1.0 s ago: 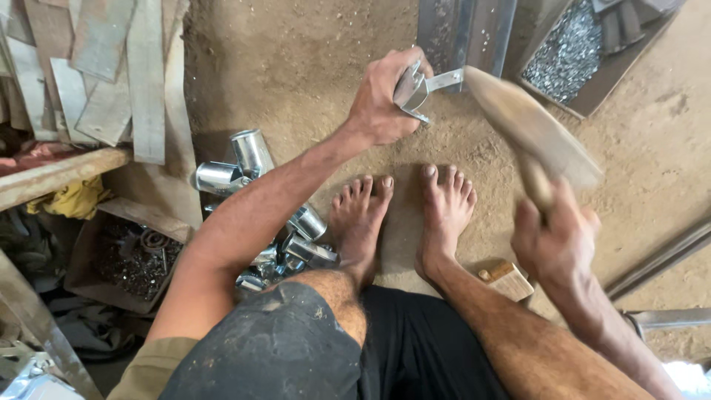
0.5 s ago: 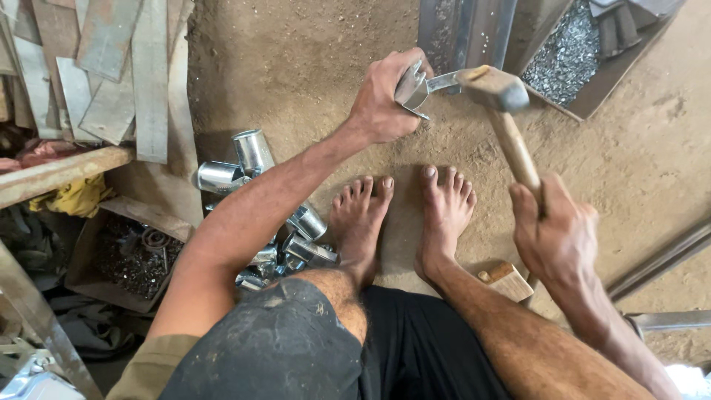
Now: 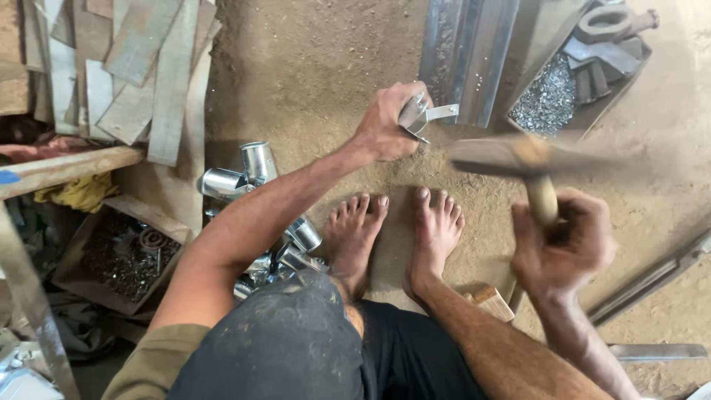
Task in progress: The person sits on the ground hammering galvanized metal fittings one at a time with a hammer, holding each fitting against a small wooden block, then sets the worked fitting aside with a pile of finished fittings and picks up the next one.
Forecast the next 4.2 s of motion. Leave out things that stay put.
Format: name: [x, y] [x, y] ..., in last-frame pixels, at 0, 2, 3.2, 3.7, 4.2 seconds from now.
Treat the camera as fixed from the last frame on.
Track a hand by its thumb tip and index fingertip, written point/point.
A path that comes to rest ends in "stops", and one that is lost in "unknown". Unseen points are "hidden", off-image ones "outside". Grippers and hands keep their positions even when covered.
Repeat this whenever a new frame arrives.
wooden-handled cross-peen hammer: [535, 176] [471, 193] stops
galvanized metal fitting: hidden [374, 6] [396, 205] [413, 205] [427, 201]
galvanized metal fitting: hidden outside [408, 75] stops
galvanized metal fitting: hidden outside [329, 80] stops
left hand: [418, 121]/[420, 113] outside [412, 194]/[412, 167] [433, 227]/[434, 174] [417, 182]/[438, 158]
right hand: [525, 209]/[539, 208] [489, 81]/[494, 72] [443, 130]/[456, 124] [428, 205]/[431, 192] [436, 196]/[444, 188]

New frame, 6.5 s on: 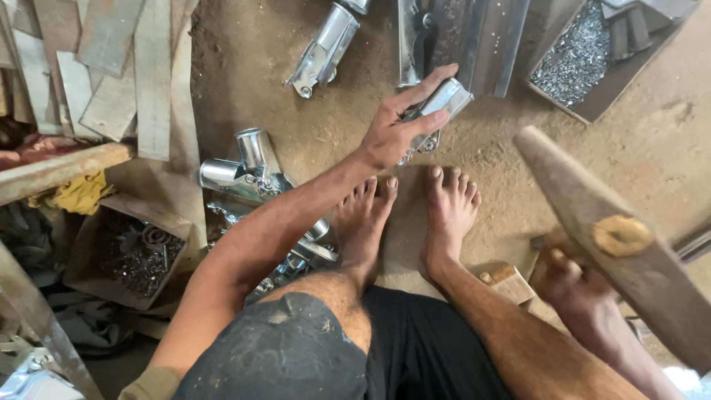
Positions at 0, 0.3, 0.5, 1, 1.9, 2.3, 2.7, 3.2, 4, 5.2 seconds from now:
wooden-handled cross-peen hammer: [611, 244] [572, 208] [524, 137] [679, 225] [482, 193] [482, 193] [482, 193] [482, 193] [482, 193] [515, 119]
galvanized metal fitting: [439, 111] [438, 109] [439, 105] [443, 100] [419, 146] [425, 147] [422, 150] [418, 151] [415, 137] [421, 98]
left hand: [441, 117]/[448, 73] [440, 113]/[449, 68] [442, 112]/[450, 68] [447, 110]/[456, 65] [423, 190]/[429, 118] [426, 156]/[436, 127] [421, 154]/[432, 128] [423, 153]/[434, 129] [428, 148]/[438, 122] [427, 108]/[429, 90]
right hand: [445, 182]/[451, 164] [547, 219]/[545, 198] [541, 199]/[559, 207] [445, 181]/[446, 163] [439, 204]/[436, 180] [487, 100]/[489, 86] [473, 87]/[476, 78] [431, 158]/[433, 131] [476, 171]/[494, 151] [534, 195]/[550, 168]

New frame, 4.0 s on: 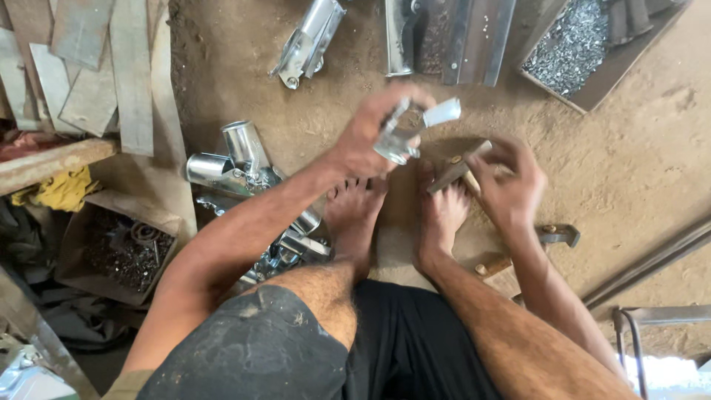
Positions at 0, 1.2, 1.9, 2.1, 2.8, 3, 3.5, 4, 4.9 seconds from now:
wooden-handled cross-peen hammer: [469, 178] [509, 106] [520, 108] [534, 142] [487, 115] [486, 172] [478, 173] stops
galvanized metal fitting: [407, 128] [413, 86] [413, 82] [415, 81] [412, 77] [445, 35] [513, 12] outside outside
galvanized metal fitting: [401, 36] [401, 36] [401, 36] [401, 36] [401, 36] [401, 36] [399, 14] [345, 84] [386, 160]
left hand: [420, 139]/[430, 112] [420, 97]/[421, 78] [418, 94]/[421, 75] [419, 91]/[421, 76] [419, 91]/[422, 71] [445, 78]/[447, 15] [406, 65]/[377, 5] [311, 26]/[349, 13] [402, 142]/[403, 121]
right hand: [472, 161]/[490, 141] [529, 186]/[546, 158] [532, 184]/[543, 160] [538, 197]/[553, 161] [486, 171]/[494, 170] [492, 216]/[503, 206] [544, 88]/[547, 73] [549, 80]/[557, 72] [459, 98]/[466, 97]

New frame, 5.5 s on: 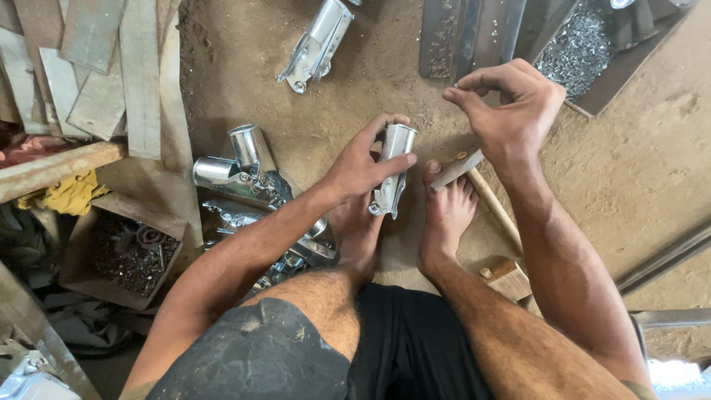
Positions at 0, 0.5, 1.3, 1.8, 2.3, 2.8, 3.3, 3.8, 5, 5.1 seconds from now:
wooden-handled cross-peen hammer: [475, 183] [475, 183] hidden hidden [478, 182] [530, 165] [556, 198] [524, 123] [667, 213] [587, 185]
galvanized metal fitting: [392, 169] [425, 174] [437, 168] [435, 166] [431, 141] [436, 111] [436, 105] [435, 100] stops
left hand: [413, 162]/[406, 122] [443, 217]/[434, 144] [423, 144]/[449, 124] [437, 169]/[447, 122] [431, 146]/[440, 100] [441, 113]/[446, 68] [438, 109]/[447, 63] [441, 104]/[449, 59] [445, 102]/[455, 53] [446, 103]/[457, 54]
right hand: [452, 90]/[463, 84] [438, 180]/[442, 157] [451, 163]/[456, 149] [444, 165]/[455, 147] [460, 197]/[477, 171] [458, 184]/[459, 160] [445, 185]/[444, 164] [433, 184]/[432, 161] [448, 176]/[449, 156] [461, 180]/[468, 165]

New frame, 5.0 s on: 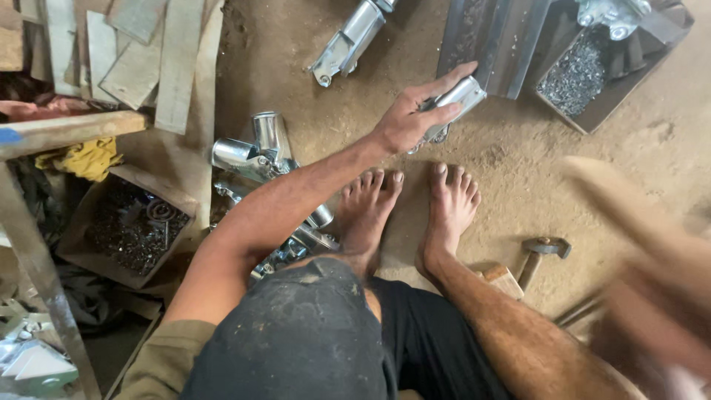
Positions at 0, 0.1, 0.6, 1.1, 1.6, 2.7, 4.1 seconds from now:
wooden-handled cross-peen hammer: [644, 228] [575, 199] [475, 195] [475, 195] [475, 195] [475, 195] [537, 152]
galvanized metal fitting: [453, 107] [453, 104] [414, 127] [419, 130] [429, 144] [425, 147] [428, 100]
left hand: [455, 112]/[468, 69] [456, 113]/[470, 69] [407, 146]/[426, 113] [416, 174]/[417, 105] [427, 159]/[448, 120] [432, 153]/[441, 125] [438, 111]/[438, 93]
right hand: [448, 184]/[450, 164] [460, 188]/[467, 174] [440, 182]/[446, 165] [436, 196]/[434, 171] [514, 98]/[523, 86] [447, 130]/[454, 117] [539, 201]/[557, 179]

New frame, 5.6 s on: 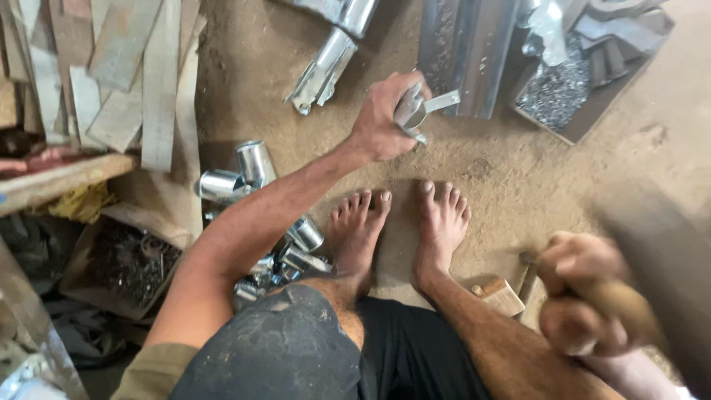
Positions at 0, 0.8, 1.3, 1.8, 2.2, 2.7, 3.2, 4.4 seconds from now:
wooden-handled cross-peen hammer: [650, 278] [470, 208] stops
galvanized metal fitting: [322, 70] [339, 107] [350, 129] [402, 194] [420, 194] [437, 181] [438, 176] [423, 154]
left hand: [420, 128]/[423, 106] [371, 63]/outside [358, 133]/[352, 91] [421, 186]/[413, 146] [433, 232]/[434, 163] [421, 169]/[440, 135] [427, 163]/[441, 135] [429, 152]/[429, 113]
right hand: [440, 212]/[437, 176] [546, 122]/[556, 95] [572, 124]/[565, 117] [448, 111]/[465, 105] [431, 199]/[434, 184] [441, 180]/[452, 169] [443, 168]/[452, 154] [480, 244]/[494, 232]

